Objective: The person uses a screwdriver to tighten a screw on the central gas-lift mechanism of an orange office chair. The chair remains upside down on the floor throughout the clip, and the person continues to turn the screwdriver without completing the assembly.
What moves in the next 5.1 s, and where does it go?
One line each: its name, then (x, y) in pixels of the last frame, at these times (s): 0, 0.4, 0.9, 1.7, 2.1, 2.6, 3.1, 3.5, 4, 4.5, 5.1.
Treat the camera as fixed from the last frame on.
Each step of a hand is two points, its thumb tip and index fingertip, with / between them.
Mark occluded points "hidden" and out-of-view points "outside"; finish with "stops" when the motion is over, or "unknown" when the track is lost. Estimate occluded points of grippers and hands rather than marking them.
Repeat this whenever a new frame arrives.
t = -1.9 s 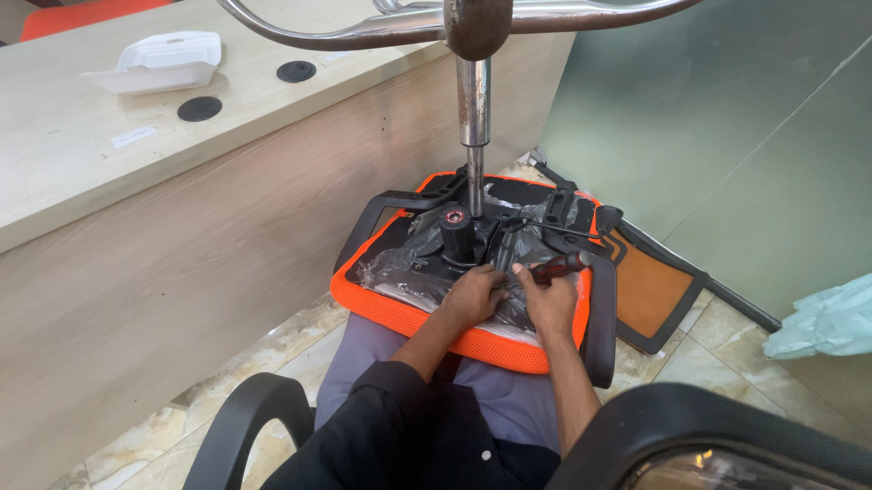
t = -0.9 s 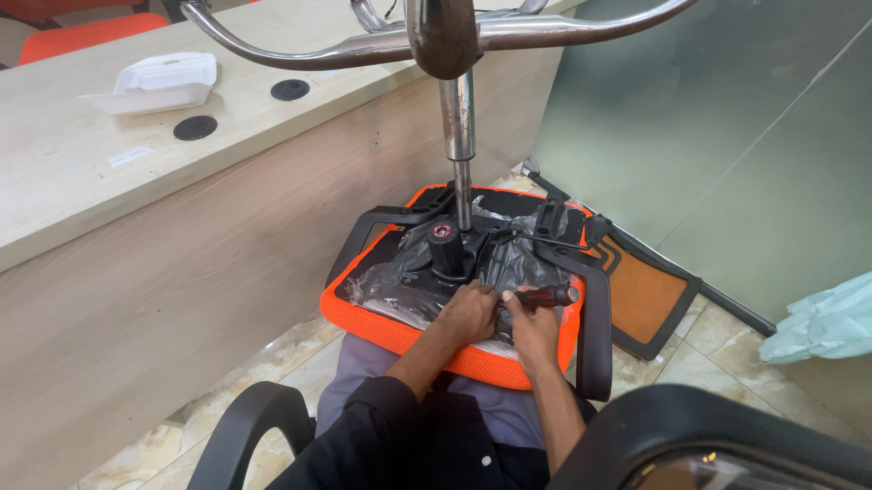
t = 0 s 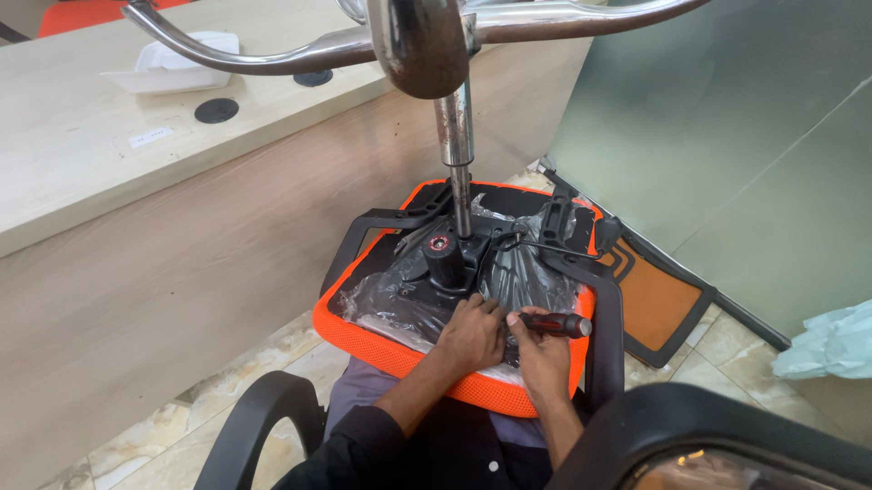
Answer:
screwdriver with dark red handle: (545, 324) (550, 319) (551, 318) (559, 326) (551, 301) (537, 287) (531, 290) (540, 291) (536, 297) (535, 297) (529, 306)
left hand: (502, 330)/(499, 318) (504, 329)/(503, 316) (505, 327)/(510, 306) (498, 332)/(501, 313) (491, 324)/(496, 312) (494, 328)/(495, 314) (492, 330)/(486, 319) (490, 330)/(489, 316) stops
right hand: (512, 318)/(521, 310) (514, 316)/(522, 307) (519, 315)/(524, 306) (531, 324)/(533, 315) (522, 302)/(532, 287) (509, 292)/(526, 266) (502, 296)/(524, 275) (508, 299)/(528, 284) (512, 299)/(526, 291) (513, 301)/(529, 285) (497, 305)/(526, 281)

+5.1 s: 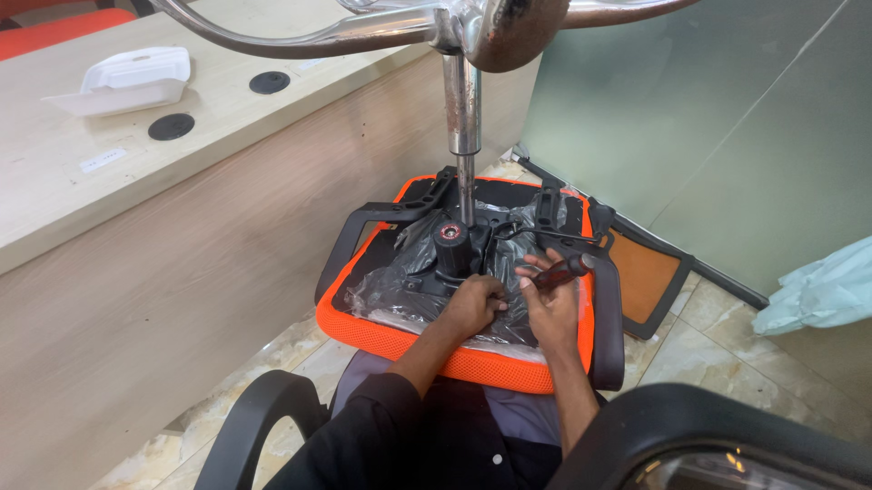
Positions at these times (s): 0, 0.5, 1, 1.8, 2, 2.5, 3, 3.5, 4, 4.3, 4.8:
screwdriver with dark red handle: (552, 276) (538, 262) (539, 265) (551, 274) (548, 272) (543, 270) (552, 280) (550, 276) (537, 260) (549, 270) (559, 278)
left hand: (505, 305)/(502, 298) (505, 295)/(504, 294) (508, 296)/(506, 292) (512, 306)/(504, 294) (508, 297)/(510, 292) (510, 297)/(509, 290) (511, 304)/(507, 297) (508, 300)/(508, 293) (505, 298)/(511, 281) (511, 299)/(510, 292) (513, 305)/(507, 299)
right hand: (522, 278)/(546, 254) (529, 282)/(542, 256) (523, 280)/(538, 255) (522, 280)/(546, 266) (522, 280)/(541, 260) (518, 282)/(538, 263) (522, 283)/(543, 260) (526, 282)/(539, 266) (509, 271)/(526, 267) (528, 279)/(540, 258) (525, 278)/(541, 272)

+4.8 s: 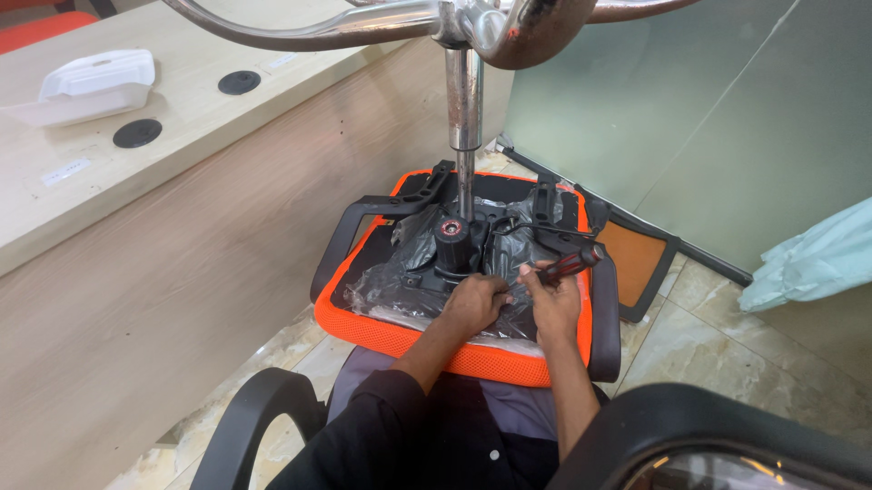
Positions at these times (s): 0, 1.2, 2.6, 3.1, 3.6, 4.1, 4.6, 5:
screwdriver with dark red handle: (557, 269) (561, 279) (536, 266) (539, 259) (542, 262) (549, 267) stops

